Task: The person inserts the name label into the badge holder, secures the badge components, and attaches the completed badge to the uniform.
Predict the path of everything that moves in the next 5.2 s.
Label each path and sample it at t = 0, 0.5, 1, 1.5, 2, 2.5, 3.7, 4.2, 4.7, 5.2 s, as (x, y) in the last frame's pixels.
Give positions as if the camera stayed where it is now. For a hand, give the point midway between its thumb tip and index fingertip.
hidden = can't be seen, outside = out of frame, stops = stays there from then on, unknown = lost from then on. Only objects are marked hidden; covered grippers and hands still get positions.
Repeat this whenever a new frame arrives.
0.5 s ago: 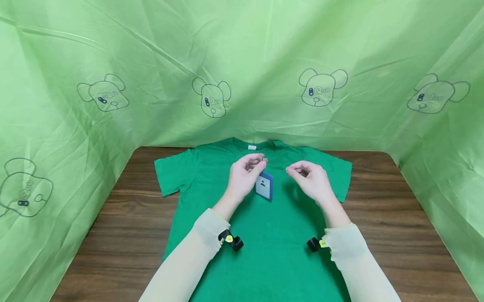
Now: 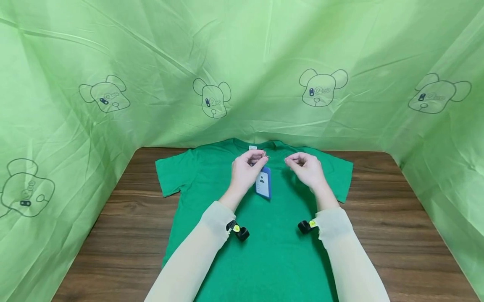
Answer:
left hand: (265, 155) (268, 157) (271, 163) (275, 162) (275, 161) (275, 159) (278, 163) stops

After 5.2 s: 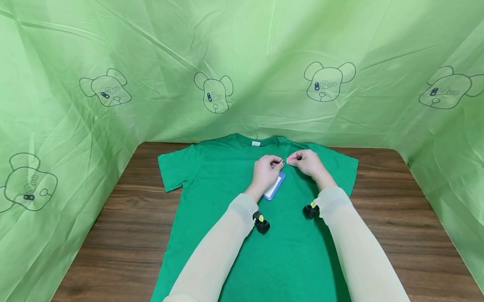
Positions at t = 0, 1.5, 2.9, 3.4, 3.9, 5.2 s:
blue ID badge holder with metal clip: (272, 185) (274, 186) (292, 189) stops

